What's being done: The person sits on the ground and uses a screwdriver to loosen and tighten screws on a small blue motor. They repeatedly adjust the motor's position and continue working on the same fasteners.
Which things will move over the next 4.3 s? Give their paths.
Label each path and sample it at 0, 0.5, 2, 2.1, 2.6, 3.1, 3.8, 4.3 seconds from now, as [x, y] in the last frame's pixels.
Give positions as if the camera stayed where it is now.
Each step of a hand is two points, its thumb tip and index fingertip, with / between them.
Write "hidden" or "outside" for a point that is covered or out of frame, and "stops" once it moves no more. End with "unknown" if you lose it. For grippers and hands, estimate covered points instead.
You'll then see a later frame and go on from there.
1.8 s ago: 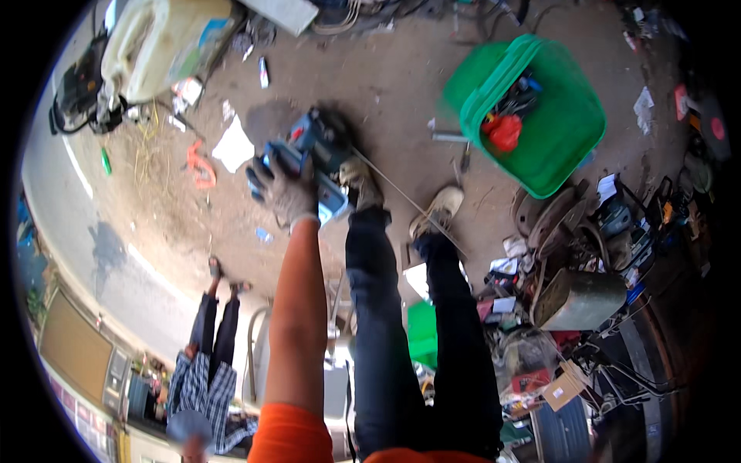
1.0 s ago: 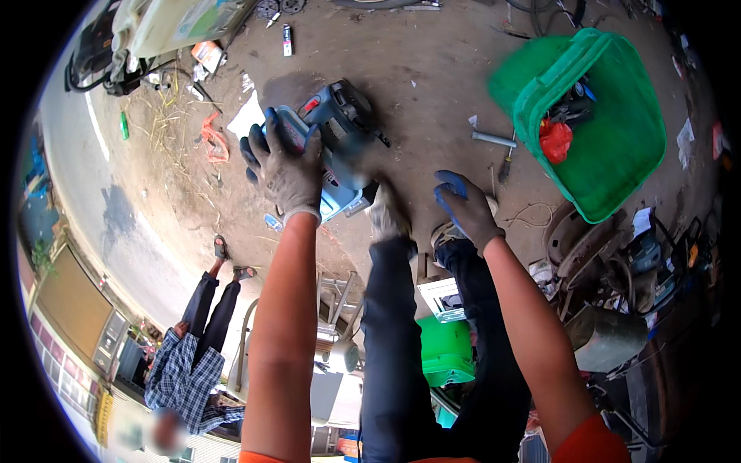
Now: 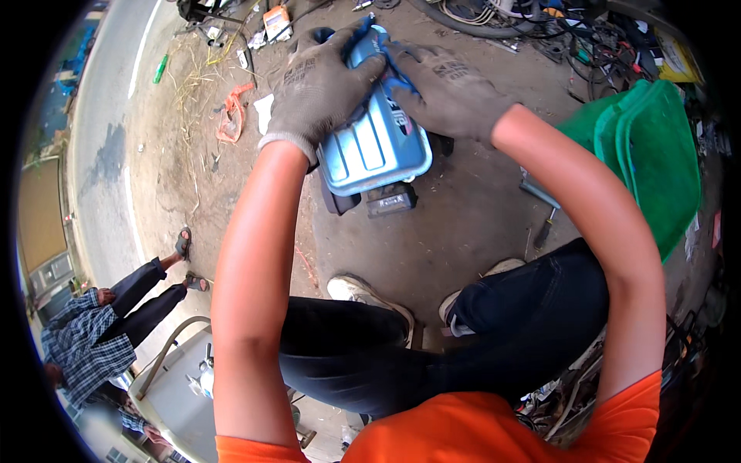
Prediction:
small engine with blue fuel tank: [376, 127] [369, 119] [377, 117] [371, 118] [382, 107] stops
black starter cord pull handle: [444, 137] [444, 137] [444, 137] [444, 137] [453, 159] [457, 176] [581, 344] [461, 205]
left hand: [378, 61]/[357, 22] [362, 48]/[345, 18] [360, 58]/[337, 20] [367, 74]/[342, 22] [369, 95]/[340, 48] [377, 109]/[349, 56] [377, 105]/[348, 59] [377, 111]/[344, 60]
right hand: [394, 90]/[395, 46] [453, 127]/[433, 139] [431, 156]/[428, 154] [442, 141]/[436, 138] [434, 159]/[431, 167] [454, 181]/[457, 210] [576, 349]/[563, 348] [456, 178]/[447, 204]

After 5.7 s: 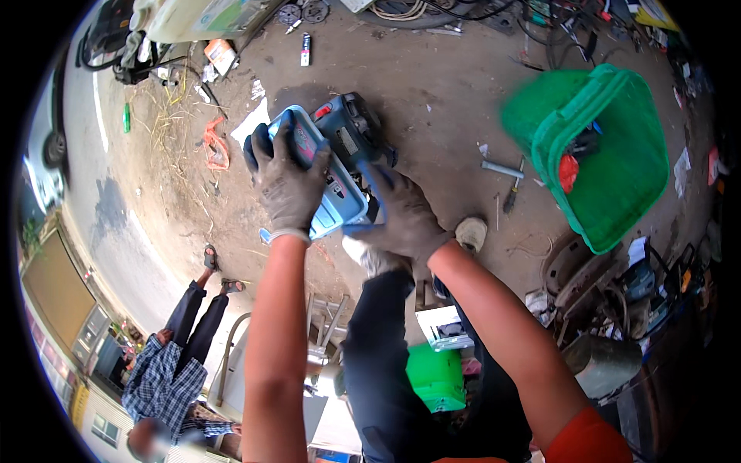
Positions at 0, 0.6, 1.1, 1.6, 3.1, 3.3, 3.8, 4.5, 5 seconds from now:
small engine with blue fuel tank: [332, 162] [323, 195] [325, 185] [321, 189] stops
left hand: [322, 155]/[287, 122] [301, 172]/[260, 146] [293, 154]/[256, 135] [283, 157]/[252, 140] [280, 158]/[248, 141] [277, 155]/[245, 139] [277, 156]/[245, 141] [270, 158]/[241, 143] [271, 157]/[244, 140]
right hand: [355, 230]/[369, 165] [331, 201]/[319, 141] [383, 155]/[383, 163] [369, 164]/[373, 156] [365, 169]/[368, 161] [365, 169]/[368, 162] [363, 160]/[374, 156] [360, 160]/[359, 158] [360, 167]/[362, 161]

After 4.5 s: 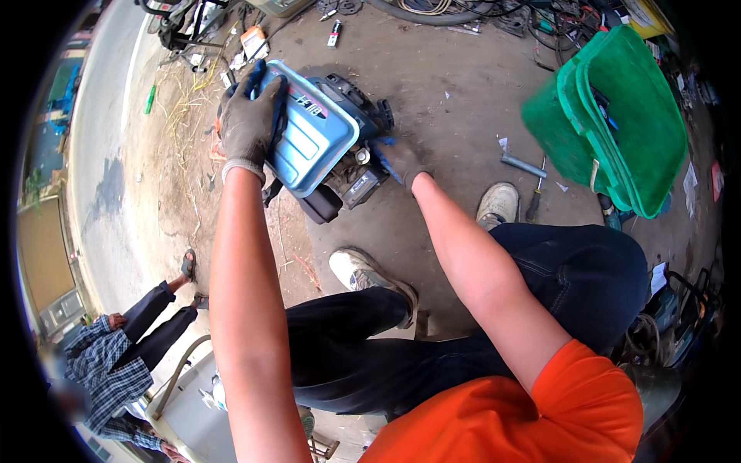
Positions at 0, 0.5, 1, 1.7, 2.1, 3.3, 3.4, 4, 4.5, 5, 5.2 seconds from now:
small engine with blue fuel tank: [323, 133] [318, 137] [322, 135] [322, 126] [313, 122] [306, 118] [306, 116] [319, 118] [310, 113] [299, 116] [305, 134]
black starter cord pull handle: [386, 115] [386, 115] [386, 115] [396, 113] [393, 118] [652, 289] [498, 165] [454, 154] [423, 148] hidden hidden
left hand: [277, 82]/[254, 69] [278, 81]/[257, 68] [277, 82]/[257, 68] [289, 105]/[263, 79] [296, 109]/[260, 96] [311, 115]/[275, 95] [310, 115]/[273, 95] [306, 114]/[273, 101] [317, 109]/[279, 89] [299, 113]/[269, 97] [310, 122]/[278, 100]
right hand: [370, 142]/[368, 145] [368, 147]/[372, 146] [374, 143]/[381, 150] [397, 99]/[390, 107] [378, 130]/[388, 144] [669, 289]/[654, 298] [495, 167]/[489, 189] unknown

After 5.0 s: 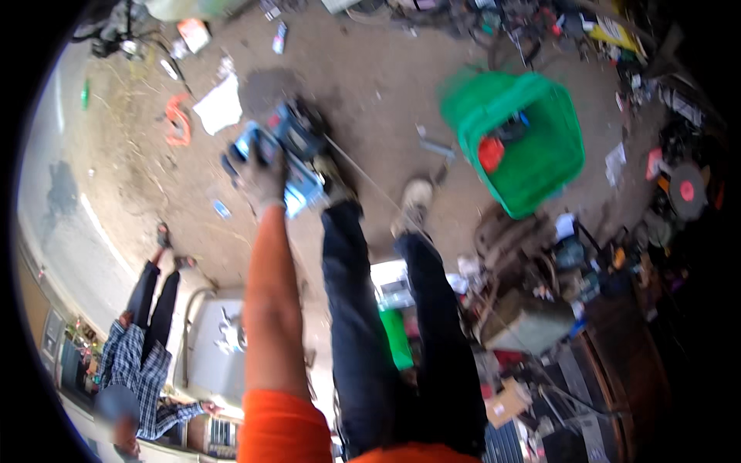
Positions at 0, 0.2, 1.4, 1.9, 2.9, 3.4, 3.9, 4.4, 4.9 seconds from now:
small engine with blue fuel tank: [287, 156] [296, 175] [301, 161] [295, 163] [301, 175] [298, 179] [294, 179] [291, 180] [289, 182]
black starter cord pull handle: [550, 358] [590, 411] [475, 261] [335, 155] stops
left hand: [287, 154]/[260, 140] [298, 165]/[270, 147] [297, 158]/[274, 137] [289, 156]/[259, 140] [257, 160]/[238, 146] [260, 160]/[241, 145] [254, 159]/[235, 146] [253, 162]/[232, 148] [248, 167]/[230, 156]
right hand: [588, 376]/[581, 379] [571, 359]/[566, 360] [487, 260]/[477, 257] [316, 226]/[330, 177] [351, 158]/[348, 161] [329, 156]/[332, 147] [326, 157]/[328, 148] [319, 160]/[327, 153] [321, 163]/[326, 159]

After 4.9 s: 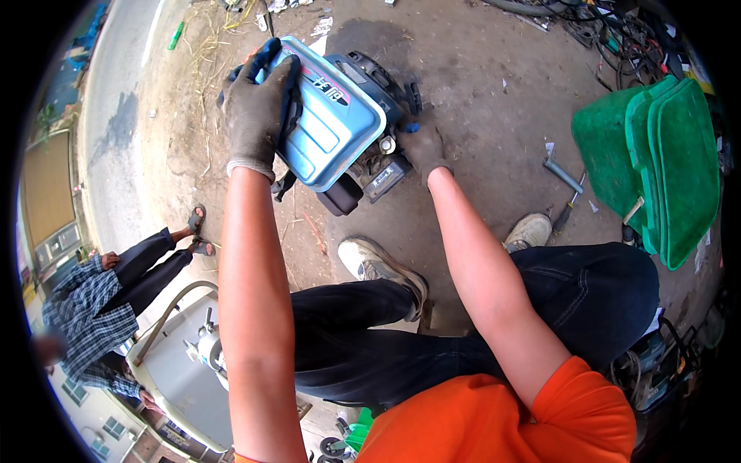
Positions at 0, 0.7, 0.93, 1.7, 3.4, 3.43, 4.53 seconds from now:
small engine with blue fuel tank: [338, 119] [334, 121] [334, 122] [333, 123] [393, 114] [392, 113] [394, 104]
black starter cord pull handle: [413, 97] [413, 97] [413, 97] [413, 97] [413, 97] [413, 97] [462, 135]
left hand: [284, 66]/[266, 52] [280, 69]/[265, 56] [280, 70]/[264, 56] [277, 73]/[260, 60] [371, 40]/[346, 19] [370, 40]/[344, 20] [381, 93]/[349, 50]
right hand: [391, 130]/[399, 131] [387, 133]/[397, 133] [386, 134]/[396, 136] [384, 134]/[390, 138] [441, 156]/[427, 160] [441, 157]/[428, 162] [444, 137]/[441, 147]

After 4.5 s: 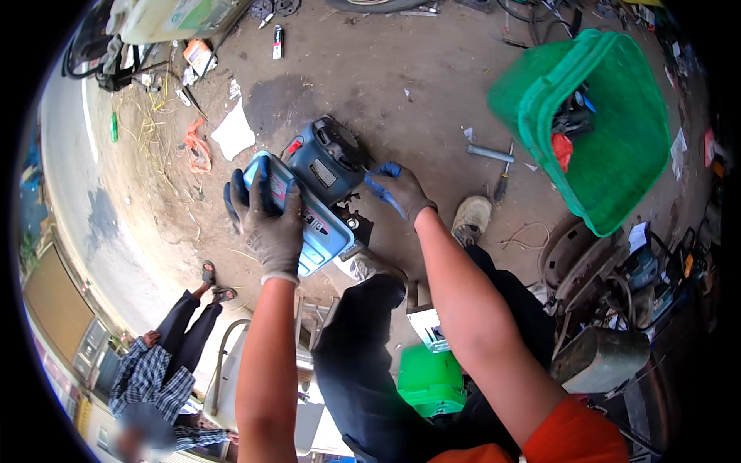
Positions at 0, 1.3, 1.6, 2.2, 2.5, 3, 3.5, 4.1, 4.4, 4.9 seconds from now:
black starter cord pull handle: [375, 177] [623, 377] [380, 180] [412, 209] [435, 231] [371, 177] [371, 177] [371, 177] [367, 173] [411, 224]
left hand: [298, 190]/[261, 167] [308, 183]/[276, 159] [314, 186]/[278, 160] [305, 183]/[273, 160] [306, 182]/[272, 158] [305, 178]/[265, 154] [306, 177]/[267, 152] [304, 176]/[264, 152] [307, 179]/[269, 154] [308, 178]/[276, 156]
right hand: [365, 175]/[367, 180] [612, 391]/[612, 384] [375, 179]/[387, 185] [644, 406]/[640, 407] [439, 238]/[433, 230] [343, 258]/[353, 219] [340, 247]/[351, 211] [357, 246]/[362, 216] [363, 174]/[370, 162] [417, 233]/[423, 241]

